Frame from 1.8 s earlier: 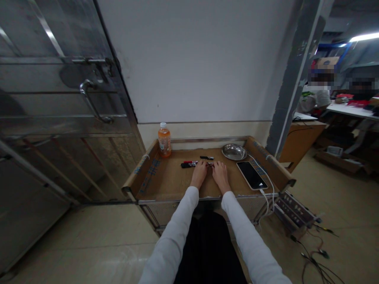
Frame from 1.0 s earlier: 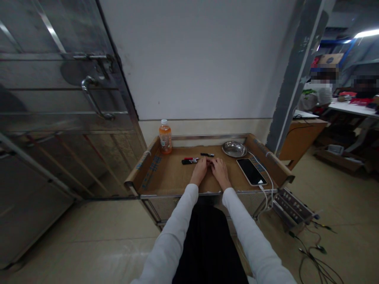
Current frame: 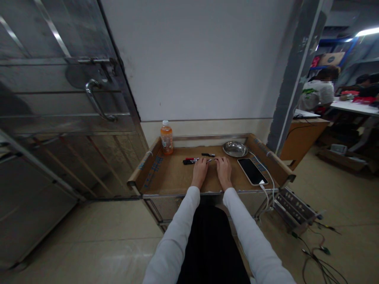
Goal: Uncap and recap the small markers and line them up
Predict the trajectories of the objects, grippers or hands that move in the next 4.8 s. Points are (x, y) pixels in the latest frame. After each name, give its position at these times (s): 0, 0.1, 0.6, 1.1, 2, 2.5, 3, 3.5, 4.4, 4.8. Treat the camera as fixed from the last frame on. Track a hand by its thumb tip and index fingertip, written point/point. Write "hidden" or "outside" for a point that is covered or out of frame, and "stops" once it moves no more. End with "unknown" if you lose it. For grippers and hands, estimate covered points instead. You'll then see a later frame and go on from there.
small black marker: (211, 159) (210, 160) (201, 161) (186, 165) (189, 165) stops
small black marker: (208, 155) (208, 155) (208, 155) (208, 155) (208, 155) (208, 155) (208, 155) (212, 158) (205, 158) (192, 166)
left hand: (208, 163)/(208, 162) (209, 163)/(209, 161) (201, 162)/(201, 161) (193, 166)/(193, 163) (208, 160)/(208, 158) (206, 161)/(208, 159) unknown
right hand: (216, 160)/(215, 159) (216, 160)/(213, 159) (214, 165)/(208, 158) (215, 165)/(212, 162) (215, 163)/(214, 160) (215, 162)/(215, 161) (214, 162)/(213, 160) (216, 159)/(217, 159) (213, 163)/(207, 155) (213, 166)/(211, 163)

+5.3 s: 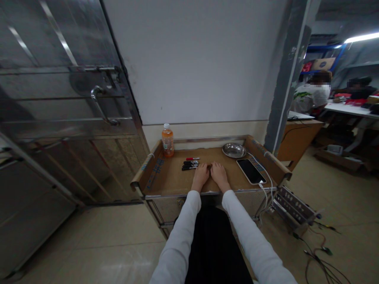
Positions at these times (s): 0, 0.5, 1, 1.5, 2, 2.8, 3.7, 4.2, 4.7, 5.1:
small black marker: (189, 169) (189, 169) (189, 169) (206, 168) (208, 161) stops
left hand: (207, 169)/(209, 166) (207, 170)/(210, 167) (205, 169)/(207, 166) (202, 168)/(202, 166) (204, 167)/(203, 155) (205, 160)/(207, 157) (206, 165)/(210, 165) stops

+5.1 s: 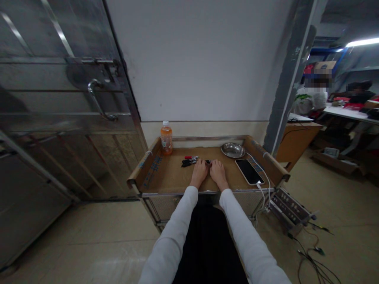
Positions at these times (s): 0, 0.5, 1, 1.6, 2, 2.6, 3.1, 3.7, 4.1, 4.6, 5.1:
small black marker: (189, 165) (189, 165) (205, 164) (209, 161) stops
small black marker: (189, 163) (189, 163) (189, 163) (189, 163) (189, 163) (189, 163) (189, 163) (189, 163) (189, 163) (190, 163) (207, 164)
left hand: (206, 165)/(206, 165) (203, 165)/(203, 162) (204, 165)/(203, 163) (209, 163)/(211, 158) (202, 159)/(204, 153) (207, 165)/(209, 164) (206, 164)/(209, 162) (208, 163)/(208, 164) (201, 162)/(201, 160) (193, 163)/(193, 161) (211, 163)/(209, 159)

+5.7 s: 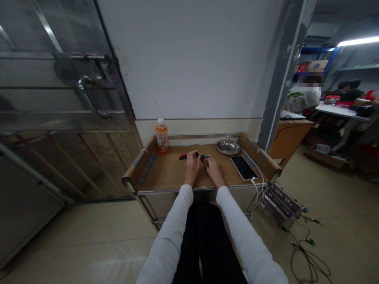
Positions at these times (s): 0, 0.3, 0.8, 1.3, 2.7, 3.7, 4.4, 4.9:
small black marker: (184, 158) (184, 158) (184, 158) (184, 158) (184, 158) (185, 157) (204, 159) (203, 159)
left hand: (199, 156)/(198, 152) (204, 158)/(202, 154) (198, 155)/(195, 152) (206, 165)/(206, 164) (203, 164)/(204, 163) (189, 161)/(188, 157) (202, 160)/(203, 159) (206, 159)/(204, 154)

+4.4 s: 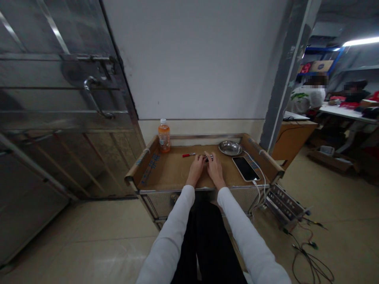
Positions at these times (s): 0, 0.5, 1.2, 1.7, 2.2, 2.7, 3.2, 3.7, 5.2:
left hand: (203, 160)/(204, 159) (208, 159)/(205, 154) (196, 155)/(197, 152) (208, 164)/(209, 163) (204, 164)/(206, 163) (208, 162)/(209, 161) (205, 165)/(205, 164) (196, 160)/(197, 156) (191, 158)/(192, 156)
right hand: (211, 163)/(207, 155) (208, 163)/(206, 161) (208, 162)/(205, 160) (215, 160)/(212, 159) (212, 161)/(211, 160) (212, 163)/(208, 161) (213, 165)/(208, 161) (209, 167)/(206, 166) (213, 164)/(210, 162)

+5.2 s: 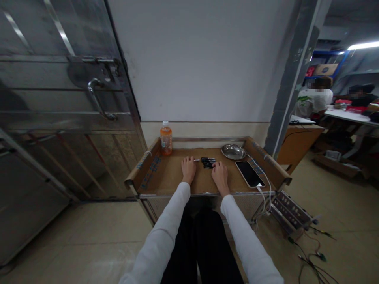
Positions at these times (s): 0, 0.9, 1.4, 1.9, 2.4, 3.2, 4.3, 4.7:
small red marker: (194, 160) (209, 159) (200, 161) (192, 164) (210, 167) stops
left hand: (193, 161)/(194, 160) (210, 159)/(210, 153) (198, 160)/(196, 160) (191, 163)/(189, 163) (209, 168)/(208, 168) (207, 167)/(208, 168) (196, 166)/(197, 164) (196, 166)/(196, 165)
right hand: (216, 168)/(213, 167) (210, 166)/(208, 162) (211, 167)/(207, 163) (206, 168)/(206, 169) (215, 163)/(213, 163) (213, 167)/(211, 167) (219, 169)/(218, 166) (219, 169)/(218, 167)

